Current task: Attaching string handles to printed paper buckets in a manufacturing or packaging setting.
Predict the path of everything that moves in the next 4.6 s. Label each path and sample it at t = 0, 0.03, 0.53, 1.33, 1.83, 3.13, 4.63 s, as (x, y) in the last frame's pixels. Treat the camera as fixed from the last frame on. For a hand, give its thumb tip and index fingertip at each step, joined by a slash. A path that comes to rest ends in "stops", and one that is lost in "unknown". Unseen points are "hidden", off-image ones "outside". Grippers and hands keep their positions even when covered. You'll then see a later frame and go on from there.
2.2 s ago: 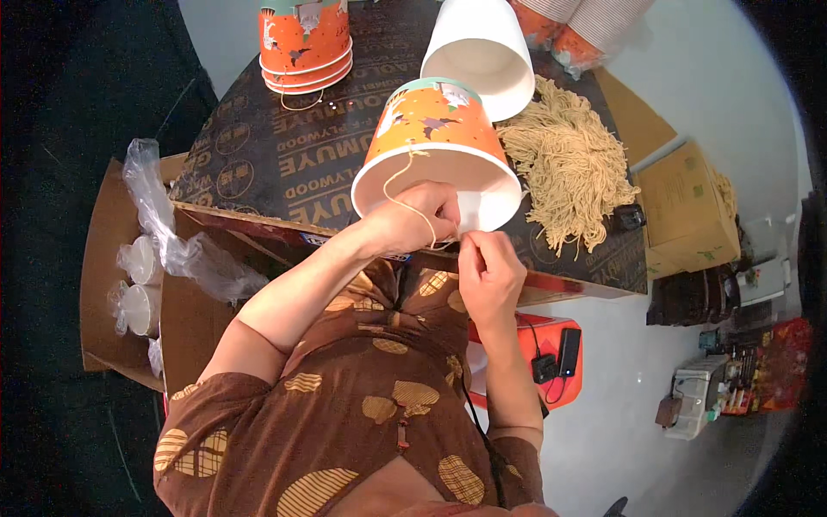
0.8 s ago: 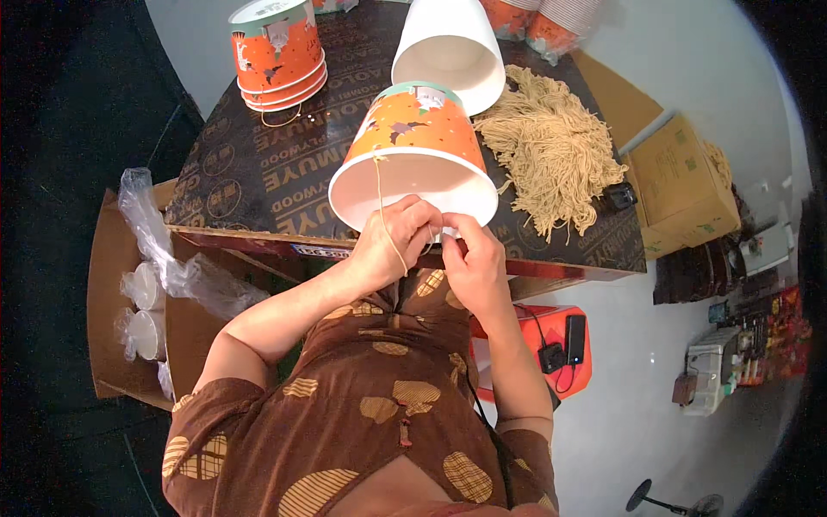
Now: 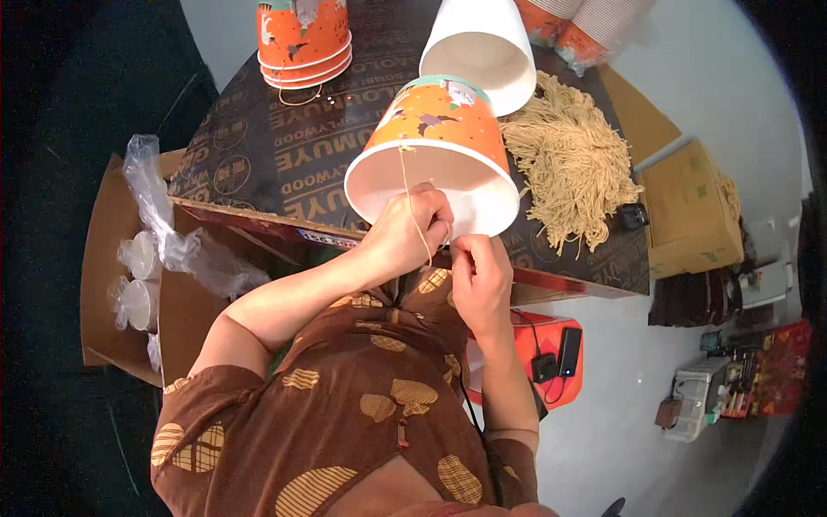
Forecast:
beige string handle: (413, 213) (413, 214) (419, 215) (434, 205) (428, 199) (409, 195) (454, 199)
left hand: (440, 223)/(441, 220) (440, 222)/(441, 220) (439, 216)/(433, 217) (459, 209)/(453, 223) (459, 207)/(450, 225) (448, 197)/(443, 211) (460, 211)/(452, 227)
right hand: (456, 249)/(461, 245) (456, 251)/(460, 247) (463, 266)/(465, 260) (468, 256)/(472, 245) (464, 256)/(471, 241) (437, 237)/(451, 226) (471, 255)/(479, 244)

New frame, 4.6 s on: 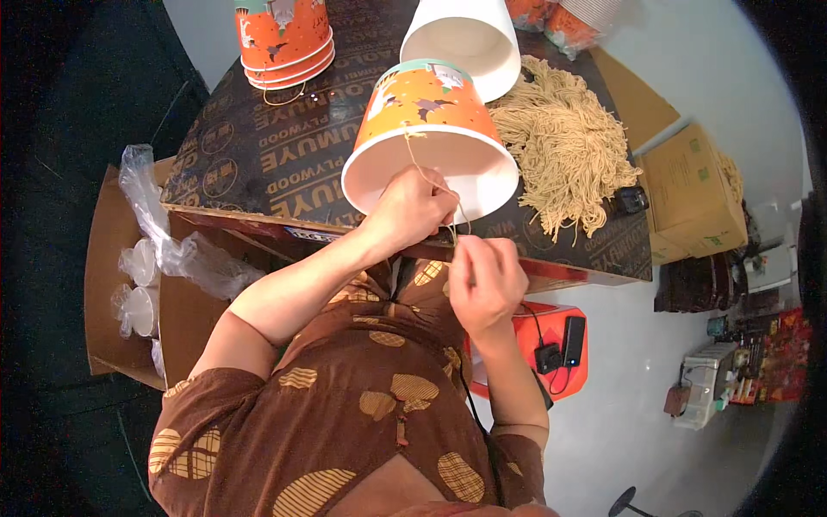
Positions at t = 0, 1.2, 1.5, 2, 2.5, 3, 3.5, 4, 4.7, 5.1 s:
beige string handle: (442, 189) (439, 189) (441, 187) (444, 192) (441, 191) (441, 197) (446, 197) (434, 205) (434, 198) (434, 197)
left hand: (449, 200)/(441, 217) (449, 210)/(445, 215) (447, 220)/(445, 218) (448, 218)/(442, 219) (446, 225)/(443, 222) (444, 219)/(440, 220) (444, 216)/(439, 218) (444, 218)/(440, 219) (445, 215)/(441, 218) (442, 207)/(442, 211)
right hand: (461, 245)/(467, 234) (455, 237)/(466, 232) (460, 234)/(469, 224) (478, 233)/(494, 210) (460, 233)/(479, 201) (449, 248)/(454, 239) (453, 258)/(460, 256) (468, 242)/(470, 226) (452, 233)/(459, 225) (453, 225)/(458, 223)

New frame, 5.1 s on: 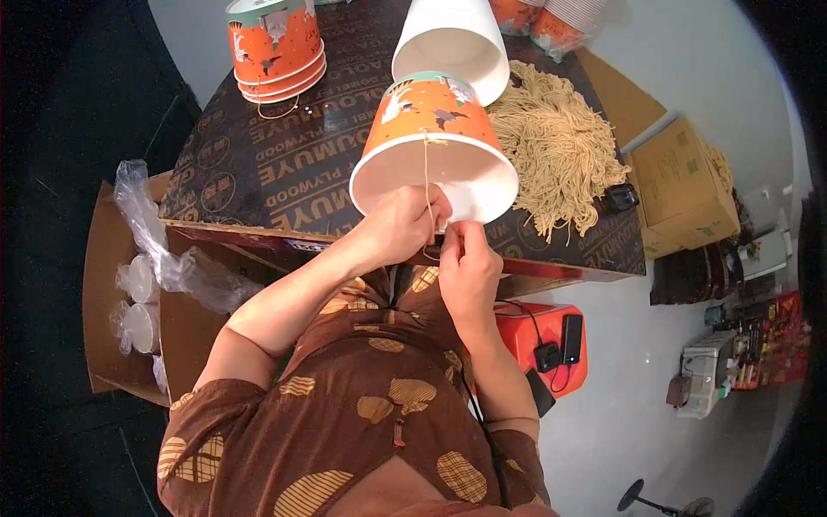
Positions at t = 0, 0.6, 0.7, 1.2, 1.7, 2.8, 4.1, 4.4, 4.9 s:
orange printed paper bucket: (433, 145) (425, 145) (425, 144) (428, 146) (430, 146) (420, 146) (219, 182) (133, 80) outside
beige string handle: (429, 204) (419, 199) (419, 199) (421, 201) (420, 203) (421, 192) (271, 292) hidden hidden
left hand: (438, 214)/(438, 218) (426, 225)/(425, 226) (426, 225)/(426, 226) (424, 226)/(427, 227) (422, 229)/(421, 225) (428, 214)/(423, 214) (200, 232)/(144, 167) (155, 85)/(83, 104) outside
right hand: (449, 231)/(454, 229) (444, 230)/(452, 228) (445, 232)/(450, 228) (441, 236)/(443, 230) (443, 231)/(445, 232) (433, 254)/(440, 254) (462, 248)/(466, 216) (514, 219)/(507, 206) (513, 223)/(506, 211)

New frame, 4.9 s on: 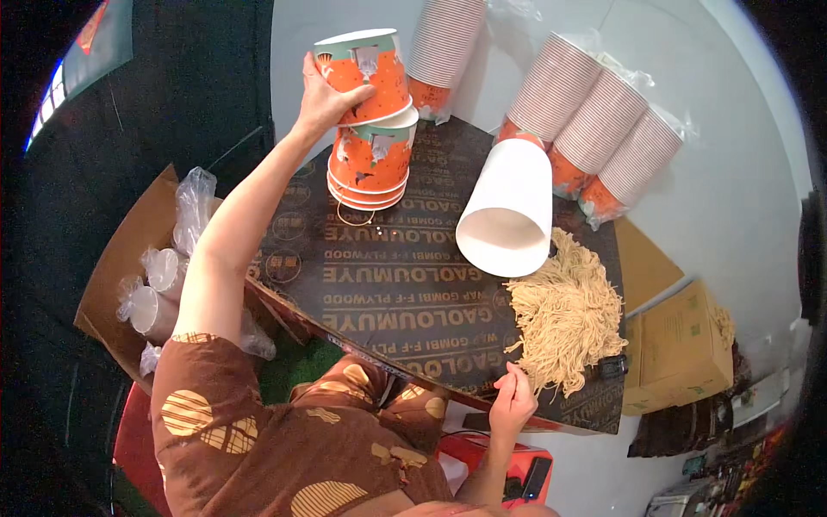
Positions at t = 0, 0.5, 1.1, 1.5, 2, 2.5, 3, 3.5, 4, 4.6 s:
orange printed paper bucket: (364, 78) (379, 128) (379, 143) (379, 154) stops
orange printed paper bucket: (503, 239) (503, 239) (503, 239) (503, 239) (509, 239) (508, 244) (494, 279) (479, 293) (468, 290) (452, 296)
left hand: (374, 89)/(314, 54) (368, 111)/(319, 66) unknown
right hand: (513, 375)/(510, 364) (509, 377)/(509, 366) (509, 378)/(510, 367) (509, 378)/(509, 366) (506, 377)/(506, 367) (506, 376)/(506, 366) (508, 376)/(507, 366) (461, 382)/(465, 370) (488, 377)/(485, 369) (551, 387)/(555, 384)

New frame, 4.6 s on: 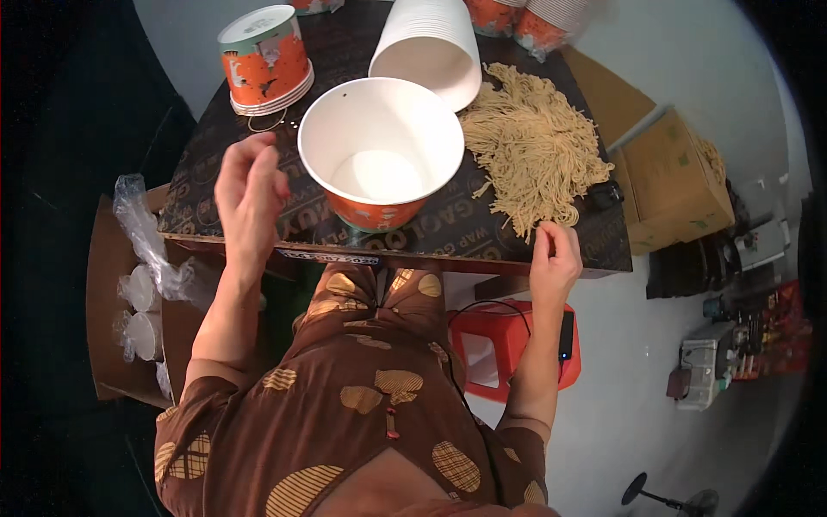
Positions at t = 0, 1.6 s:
orange printed paper bucket: (380, 154) (389, 171)
left hand: (271, 149)/(275, 143) (353, 260)/(366, 244)
right hand: (542, 229)/(544, 224) (416, 287)/(416, 289)

